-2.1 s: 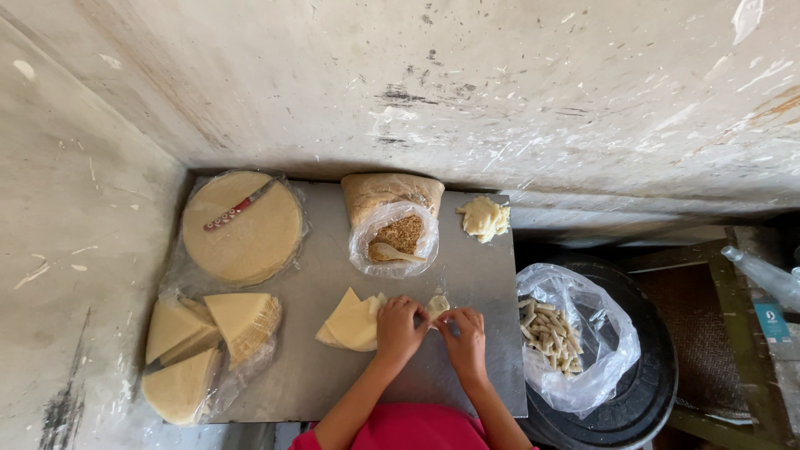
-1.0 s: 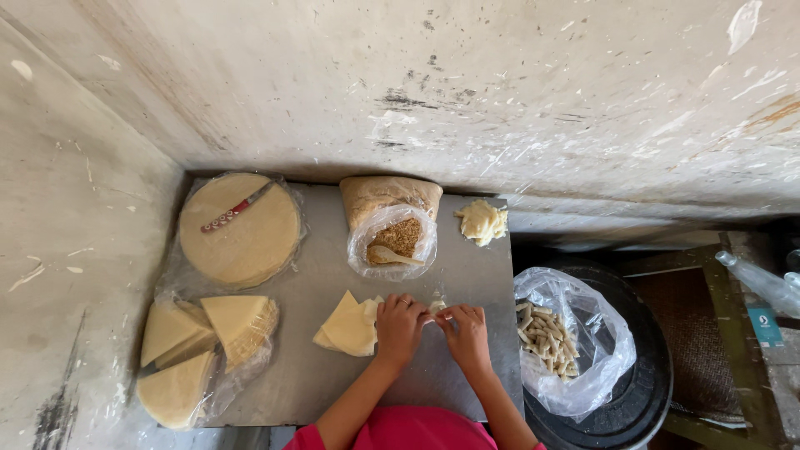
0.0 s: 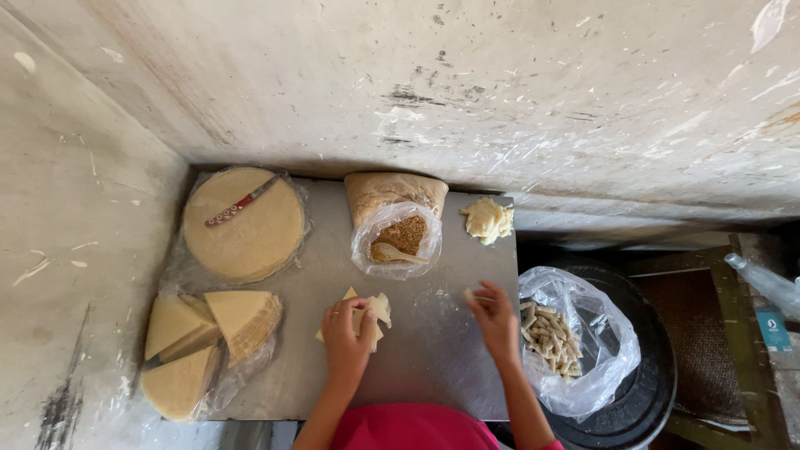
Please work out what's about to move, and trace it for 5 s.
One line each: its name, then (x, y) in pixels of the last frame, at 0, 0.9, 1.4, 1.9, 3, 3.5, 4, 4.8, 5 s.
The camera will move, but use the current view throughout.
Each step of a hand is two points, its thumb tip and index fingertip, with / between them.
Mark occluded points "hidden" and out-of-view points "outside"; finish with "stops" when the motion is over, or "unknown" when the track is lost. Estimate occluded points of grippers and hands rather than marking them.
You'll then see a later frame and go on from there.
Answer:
thin triangular pastry wrapper: hidden (367, 321) (397, 334) (427, 347) (436, 335) (423, 339) stops
left hand: (370, 313)/(364, 304) (347, 328)/(340, 319) (394, 335)/(386, 311) (399, 331)/(404, 326) (419, 329)/(409, 310) (373, 340)/(365, 325) (355, 340)/(353, 334) (342, 345)/(323, 316) (341, 342)/(328, 316)
right hand: (471, 301)/(482, 284) (380, 317)/(383, 302) (412, 324)/(401, 316) (434, 337)/(439, 305) (446, 328)/(451, 307) (458, 322)/(465, 305) (432, 335)/(432, 320) (383, 278)/(382, 276) (393, 272)/(392, 269)

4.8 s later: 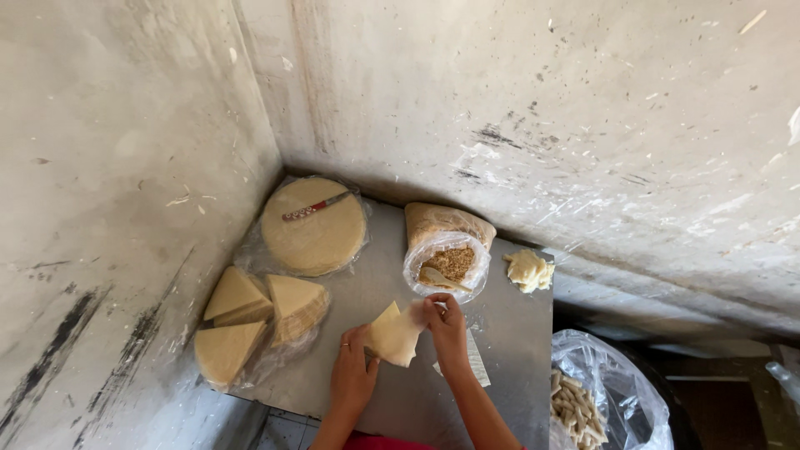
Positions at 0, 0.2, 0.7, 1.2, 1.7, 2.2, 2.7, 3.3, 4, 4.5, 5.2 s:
torn pastry wrapper scrap: (419, 312) (425, 301) (413, 309) (457, 343) (445, 367) (506, 352) (476, 367) (458, 371) (467, 367) hidden hidden
left hand: (376, 359)/(366, 325) (375, 356)/(370, 328) (407, 331)/(397, 324) (406, 340)/(401, 330) (433, 360)/(437, 360) (415, 328)/(404, 306) (418, 323)/(414, 321) (439, 346)/(427, 336) (457, 376)/(455, 369) (453, 376)/(454, 359) (456, 376)/(446, 359)
right hand: (428, 303)/(427, 301) (439, 298)/(438, 296) (439, 300)/(438, 297) (483, 329)/(476, 323) (466, 359)/(459, 353) (519, 352)/(518, 342) (467, 366)/(470, 358) (465, 378)/(470, 367) (478, 390)/(477, 365) (545, 303)/(547, 274) (527, 343)/(518, 318)

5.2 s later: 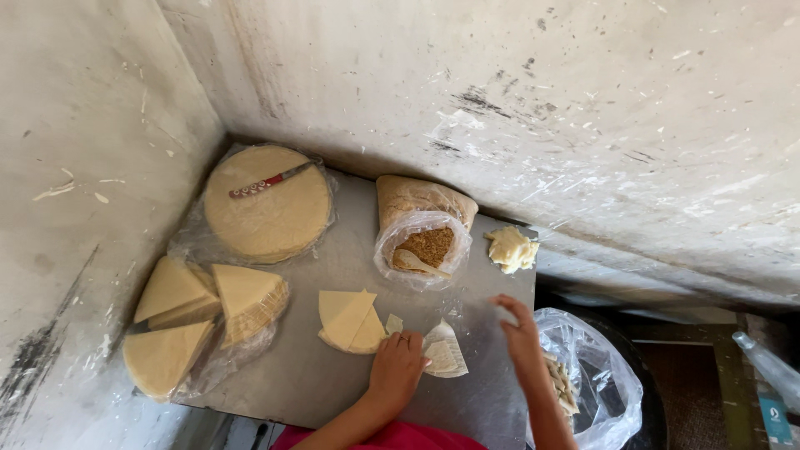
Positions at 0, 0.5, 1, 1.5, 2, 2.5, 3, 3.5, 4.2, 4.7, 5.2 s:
small pale spoon: (419, 264) (419, 264) (419, 264) (417, 265) (414, 266) (451, 327) (458, 371) (454, 283) (449, 279) (461, 363) (463, 364)
left hand: (428, 363)/(419, 346) (426, 363)/(418, 341) (427, 363)/(417, 342) (422, 360)/(419, 357) (416, 363)/(417, 359) (419, 361)/(412, 348) (421, 357)/(416, 351) (421, 360)/(417, 342) (423, 358)/(418, 342) (417, 351)/(418, 342) (427, 351)/(420, 334)
right hand: (502, 324)/(494, 300) (476, 355)/(442, 322) (477, 302)/(479, 281) (434, 278)/(440, 256) (431, 281)/(447, 264) (476, 348)/(488, 328) (476, 392)/(487, 385) (468, 314)/(485, 298) (467, 294)/(489, 278) (491, 385)/(509, 366) (492, 388)/(508, 372)

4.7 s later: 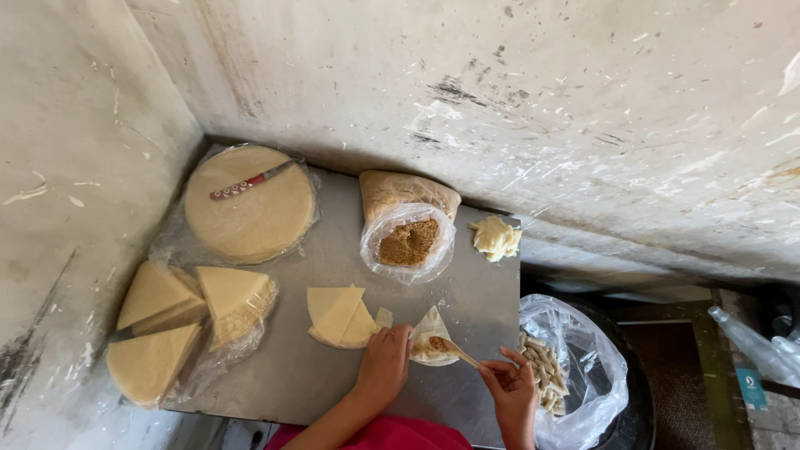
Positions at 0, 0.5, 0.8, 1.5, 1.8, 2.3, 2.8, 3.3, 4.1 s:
small pale spoon: (455, 351) (457, 352) (466, 337) (409, 255) stops
left hand: (410, 343)/(410, 333) (420, 341)/(412, 326) (413, 353)/(413, 328) (406, 356)/(413, 333) (412, 363)/(417, 330) (416, 349)/(419, 347) (420, 336)/(418, 336) (419, 347)/(416, 341) (424, 338)/(419, 335)
right hand: (486, 371)/(501, 351) (486, 374)/(502, 357) (495, 356)/(507, 341) (456, 334)/(468, 313) (449, 359)/(465, 327) (433, 365)/(455, 324) (435, 341)/(443, 315) (442, 356)/(455, 332) (445, 350)/(457, 328)

